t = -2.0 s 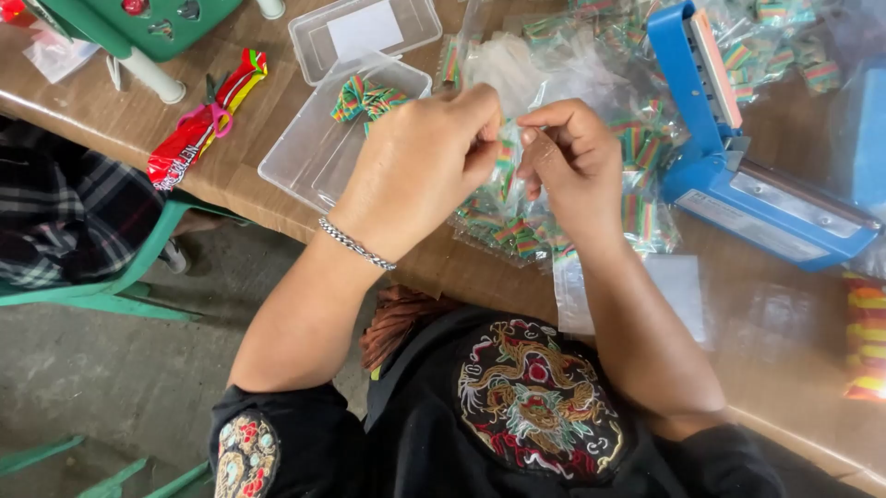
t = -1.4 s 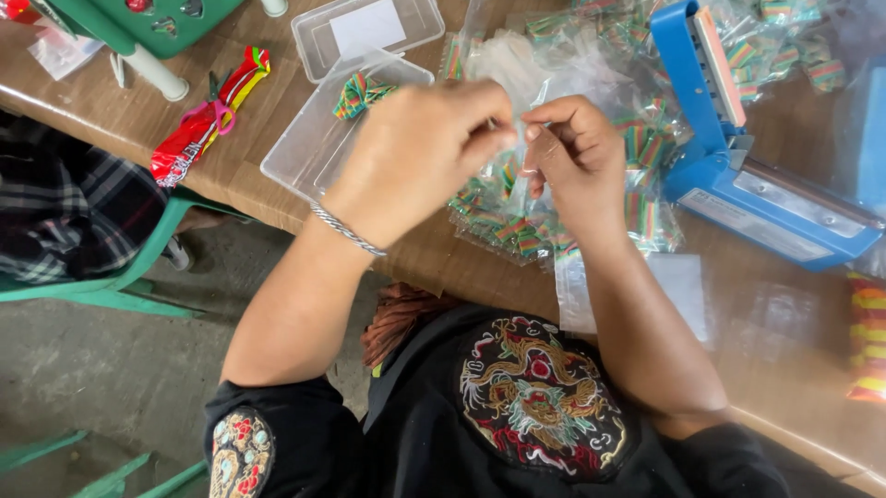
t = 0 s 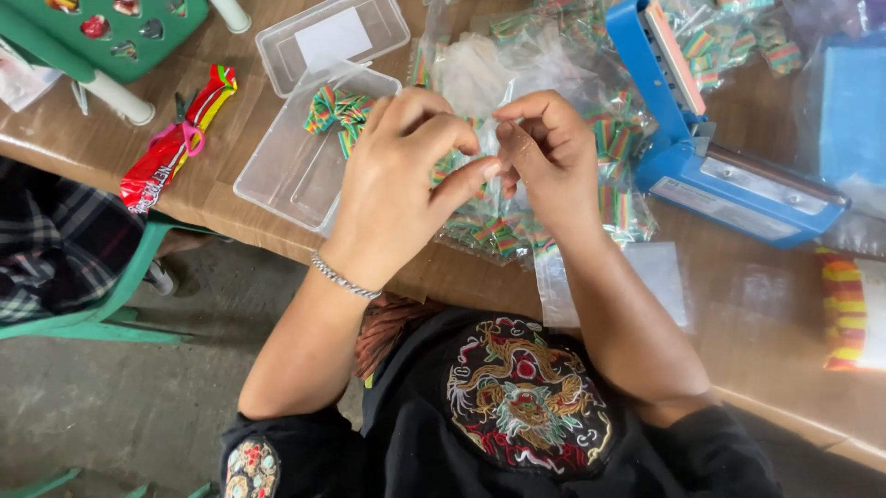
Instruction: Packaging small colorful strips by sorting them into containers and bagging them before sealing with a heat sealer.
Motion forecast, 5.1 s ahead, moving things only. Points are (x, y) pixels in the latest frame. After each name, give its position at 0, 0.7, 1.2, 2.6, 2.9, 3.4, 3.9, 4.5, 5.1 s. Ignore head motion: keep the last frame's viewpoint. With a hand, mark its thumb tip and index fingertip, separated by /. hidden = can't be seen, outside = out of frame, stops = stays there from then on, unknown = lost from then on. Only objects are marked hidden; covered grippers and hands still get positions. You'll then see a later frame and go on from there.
small clear plastic bag: (491, 166) (653, 85) (666, 150) hidden hidden hidden hidden hidden hidden
small clear plastic bag: hidden hidden hidden hidden hidden hidden hidden (709, 262) (603, 269)
left hand: (496, 160)/(466, 152) (365, 241)/(369, 219) (382, 244)/(385, 223) (427, 252)/(425, 235) (415, 255)/(417, 236) (438, 260)/(441, 239) (434, 265)/(435, 245) (429, 266)/(432, 241) (488, 279)/(481, 205)
right hand: (502, 123)/(499, 125) outside/(718, 11) (730, 82)/(730, 71) (508, 138)/(508, 101) (535, 128)/(536, 95) (745, 321)/(767, 311) (708, 310)/(729, 294) (726, 271)/(725, 245) (618, 286)/(607, 276)

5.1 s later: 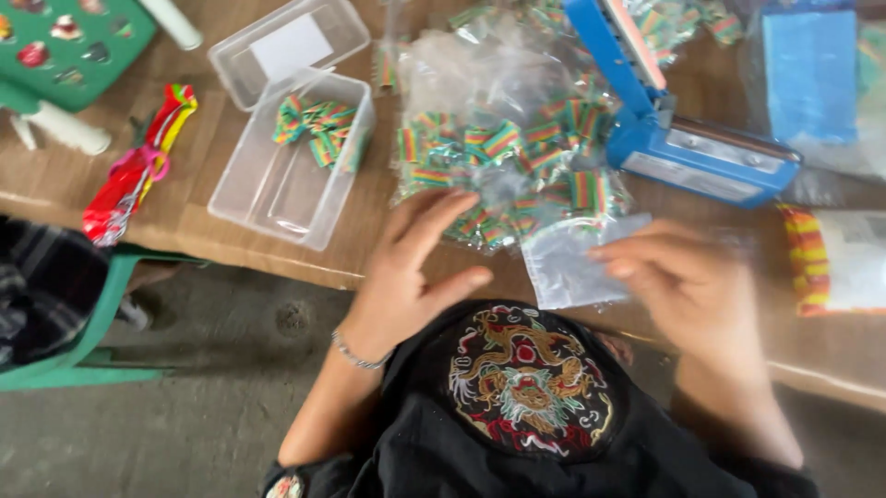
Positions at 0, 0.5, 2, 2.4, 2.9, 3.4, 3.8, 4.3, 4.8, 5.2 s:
small clear plastic bag: (595, 249) (466, 197) (470, 211) (478, 216) (500, 229) (498, 224) (453, 171) (427, 165) (432, 166) (435, 154)
rainbow candy strip: hidden hidden hidden hidden hidden (340, 120) (331, 93) (404, 144) (420, 142) (428, 146)
left hand: (486, 271)/(472, 199) (443, 221)/(427, 223) (457, 229)/(456, 238) (440, 221)/(427, 228) (309, 120)/(326, 115) (331, 116)/(332, 123) (311, 92)/(316, 98) (396, 144)/(382, 151) (398, 135)/(368, 151) (422, 125)/(374, 139)
right hand: (612, 263)/(600, 255) (490, 204)/(477, 170) (486, 225)/(495, 237) (499, 238)/(497, 209) (511, 222)/(514, 215) (504, 218)/(505, 212) (448, 133)/(448, 135) (419, 118)/(422, 121) (425, 108)/(423, 113) (434, 97)/(430, 96)

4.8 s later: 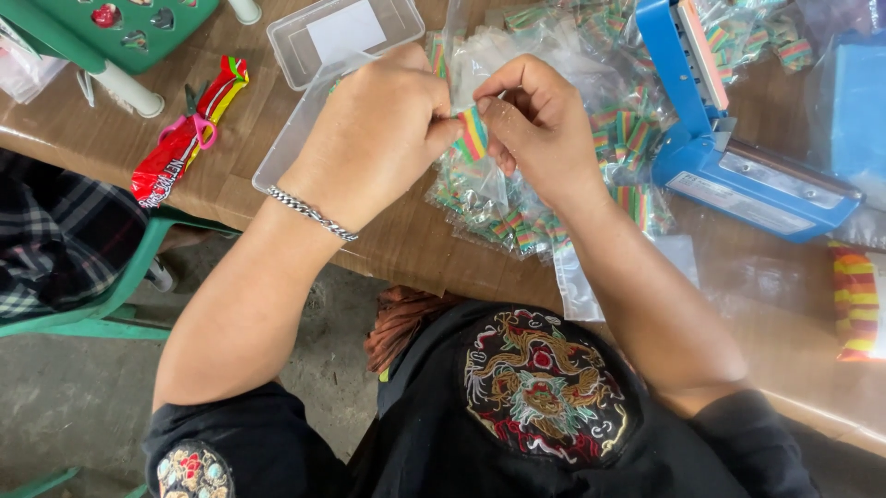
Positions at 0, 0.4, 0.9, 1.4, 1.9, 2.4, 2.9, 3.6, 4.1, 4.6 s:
small clear plastic bag: (482, 159) (487, 147) (491, 142) (507, 141) (504, 148) (503, 147) (508, 144) (471, 142) (477, 143) (479, 138)
narrow rainbow candy strip: hidden hidden (464, 110) (339, 177) (331, 179) (324, 181) stops
rainbow candy strip: hidden hidden hidden hidden hidden hidden (336, 117) (432, 78) (473, 103) (481, 135)
left hand: (451, 125)/(420, 138) (477, 118)/(430, 126) (435, 107)/(461, 85) (319, 160)/(341, 165) (362, 154)/(353, 140) (337, 130)/(341, 137) (343, 119)/(333, 132) (415, 60)/(405, 89) (471, 94)/(429, 122) (466, 100)/(430, 123)
right hand: (482, 100)/(481, 105) (494, 90)/(491, 88) (497, 83)/(497, 82) (516, 81)/(514, 79) (515, 89)/(513, 89) (513, 89)/(510, 88) (522, 83)/(519, 83) (485, 87)/(475, 79) (479, 83)/(474, 78) (473, 77)/(466, 74)

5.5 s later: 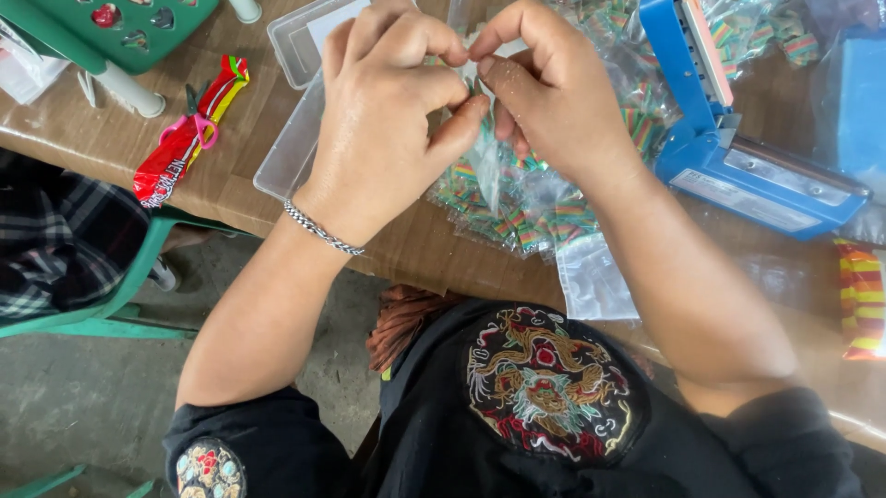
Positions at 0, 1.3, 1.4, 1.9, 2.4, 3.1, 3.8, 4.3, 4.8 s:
small clear plastic bag: (490, 136) (562, 144) (560, 144) (490, 128) (484, 138) (507, 134) (511, 142) (495, 133) (594, 116)
rainbow candy strip: hidden hidden hidden (448, 126) (480, 131) hidden hidden hidden hidden
rainbow candy strip: hidden hidden hidden hidden hidden hidden (382, 103) (481, 140) hidden
left hand: (480, 98)/(448, 124) (333, 117)/(333, 118) (342, 135)/(336, 135) (440, 118)/(421, 133) (484, 115)/(430, 135) (420, 52)/(390, 75) (361, 117)/(357, 109) (483, 111)/(482, 79) (410, 180)/(413, 152)
right hand: (490, 64)/(476, 60) (549, 78)/(557, 77) (548, 78)/(552, 78) (478, 70)/(482, 70) (484, 78)/(485, 83) (497, 64)/(499, 68) (488, 77)/(488, 78) (492, 75)/(496, 74) (643, 12)/(636, 42)

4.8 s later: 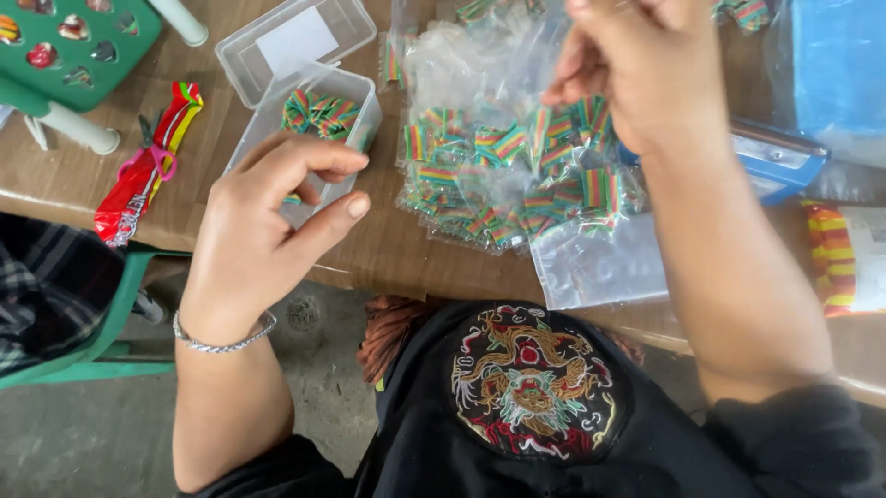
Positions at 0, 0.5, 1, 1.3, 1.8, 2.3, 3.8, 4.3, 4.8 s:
small clear plastic bag: (556, 104) (574, 116) stops
small clear plastic bag: hidden hidden (653, 258) (656, 234) (670, 232) (674, 215) (535, 211) (527, 214) (532, 227)
left hand: (360, 197)/(359, 169) (370, 245)/(371, 212) (391, 262)/(389, 233) (387, 269)/(387, 242) (384, 267)/(385, 239) (377, 267)/(380, 243) (516, 296)/(512, 264) (504, 253)/(504, 251) (549, 263)/(520, 258)
right hand: (575, 2)/(573, 32) (561, 74)/(551, 44) (679, 275)/(708, 256) (664, 264)/(684, 247) (689, 246)/(698, 214) (704, 187)/(698, 195) (548, 232)/(581, 259) (549, 254)/(526, 274) (537, 254)/(551, 223)

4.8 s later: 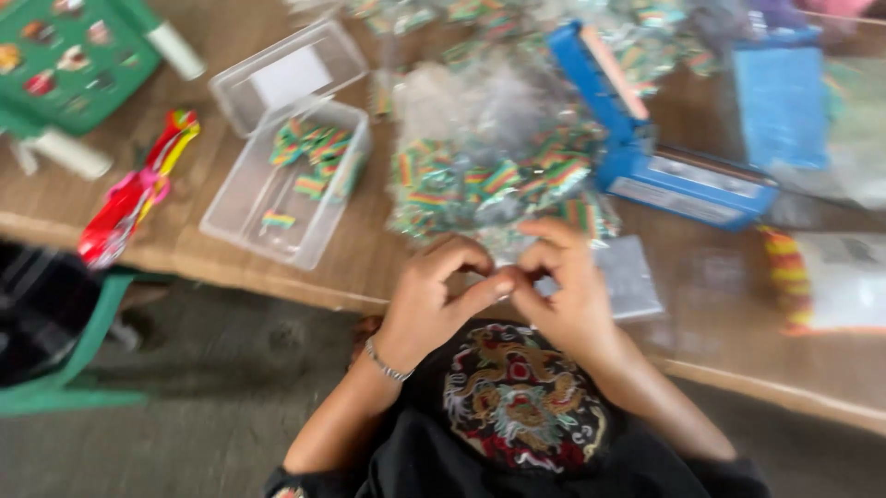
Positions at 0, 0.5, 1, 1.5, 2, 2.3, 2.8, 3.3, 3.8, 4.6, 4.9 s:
small clear plastic bag: (501, 246) (501, 233) (499, 241) (494, 244) (491, 247) (477, 217) (469, 209) (457, 204) (467, 210) (494, 193) (494, 195)
rainbow candy strip: hidden hidden hidden (304, 110) (323, 132) (390, 193) (427, 194) (448, 188) (459, 195) hidden hidden
left hand: (516, 278)/(490, 275) (365, 171)/(364, 157) (284, 143)/(297, 144) (284, 118)/(288, 119) (304, 136)/(310, 140) (357, 176)/(365, 165) (400, 188)/(399, 192) (433, 185)/(418, 191) (462, 175)/(439, 175) (327, 147)/(305, 144) (315, 135)/(304, 138)
right hand: (507, 273)/(518, 243) (528, 219)/(522, 213) (522, 230)/(518, 226) (517, 235)/(513, 228) (515, 237)/(512, 231) (488, 177)/(486, 176) (460, 166)/(454, 160) (467, 166)/(455, 142) (471, 155)/(481, 150) (507, 139)/(508, 134) (510, 143)/(509, 139)

